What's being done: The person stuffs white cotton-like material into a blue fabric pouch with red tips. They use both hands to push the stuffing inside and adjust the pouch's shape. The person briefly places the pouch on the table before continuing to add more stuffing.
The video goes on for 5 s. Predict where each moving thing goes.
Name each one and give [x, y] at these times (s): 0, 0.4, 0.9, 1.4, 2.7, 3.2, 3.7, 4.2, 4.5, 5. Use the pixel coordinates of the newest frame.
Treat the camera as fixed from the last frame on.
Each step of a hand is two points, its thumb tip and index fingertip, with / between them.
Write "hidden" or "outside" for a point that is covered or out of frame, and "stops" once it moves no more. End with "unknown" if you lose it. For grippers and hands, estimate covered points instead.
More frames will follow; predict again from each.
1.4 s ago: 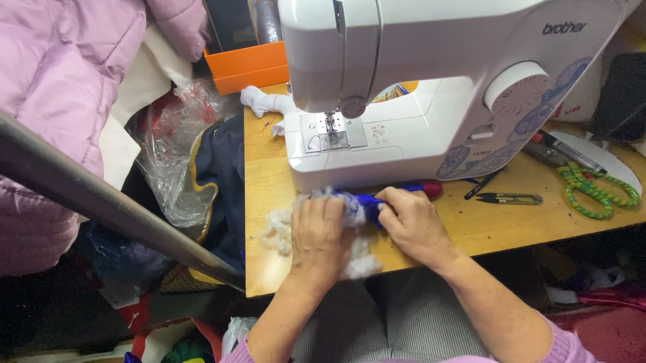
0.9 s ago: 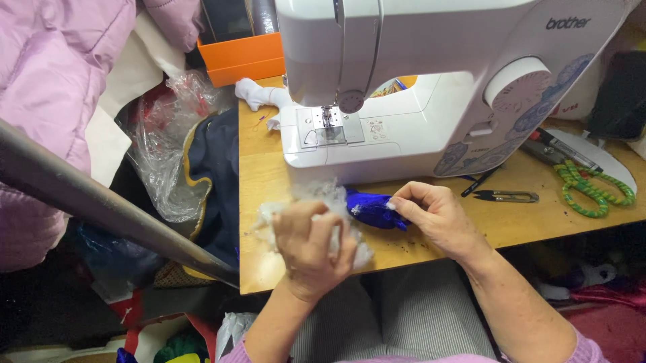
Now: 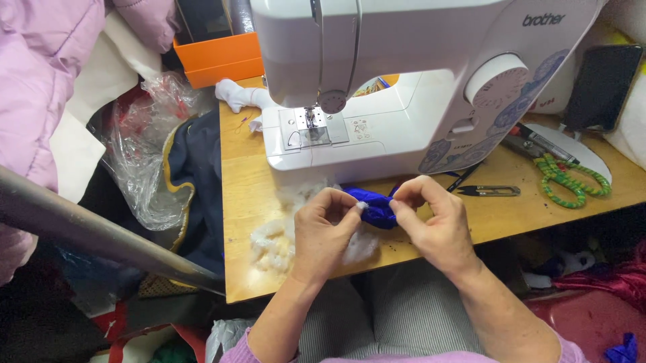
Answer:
blue fabric pouch with red tips: [376, 209] [376, 201] [374, 195] [377, 193] [347, 190] [344, 184] [417, 149] [388, 155] [387, 148] [381, 147]
white cotton-like stuffing: [293, 232] [293, 232] [293, 232] [293, 232] [370, 229] [377, 240] [418, 227] [410, 225] [408, 228] [395, 224]
left hand: [359, 207]/[356, 205] [368, 210]/[364, 204] [363, 209]/[375, 209] [373, 208]/[370, 196] [356, 218]/[368, 208] [371, 218]/[376, 211] [397, 197]/[409, 180] [397, 201]/[391, 200] [386, 195]/[396, 196] [383, 196]/[376, 184]
right hand: [391, 202]/[392, 198] [377, 216]/[385, 212] [384, 208]/[383, 201] [385, 206]/[380, 202] [369, 208]/[366, 208] [379, 207]/[372, 206] [415, 195]/[417, 197] [403, 193]/[394, 195] [400, 189]/[392, 188] [390, 193]/[382, 190]

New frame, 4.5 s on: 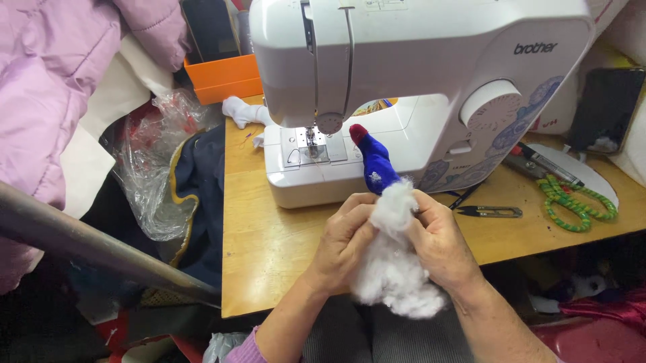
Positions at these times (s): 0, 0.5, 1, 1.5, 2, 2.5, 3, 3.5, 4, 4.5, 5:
blue fabric pouch with red tips: [381, 171] [376, 171] [375, 169] [375, 172] [383, 170] [382, 170] [375, 174] [369, 176] [364, 177] stops
white cotton-like stuffing: [394, 256] [383, 252] [386, 246] [385, 251] [376, 258] [377, 253] [364, 257] [359, 256] [369, 261] [367, 259] [367, 266]
left hand: [378, 219]/[389, 220] [376, 219]/[369, 207] [385, 217]/[378, 213] [374, 209]/[379, 211] [370, 205]/[382, 219] [369, 213]/[366, 198] [366, 209]/[353, 180] [351, 233]/[357, 224] [361, 217]/[355, 211] [363, 219]/[360, 219] [362, 226]/[346, 209]
right hand: [394, 212]/[386, 211] [384, 216]/[376, 213] [390, 211]/[385, 213] [389, 212]/[383, 216] [381, 214]/[380, 219] [385, 212]/[384, 218] [377, 216]/[377, 222] [378, 219]/[377, 221] [376, 221]/[376, 226] [375, 221]/[375, 225] [376, 228]/[376, 231]

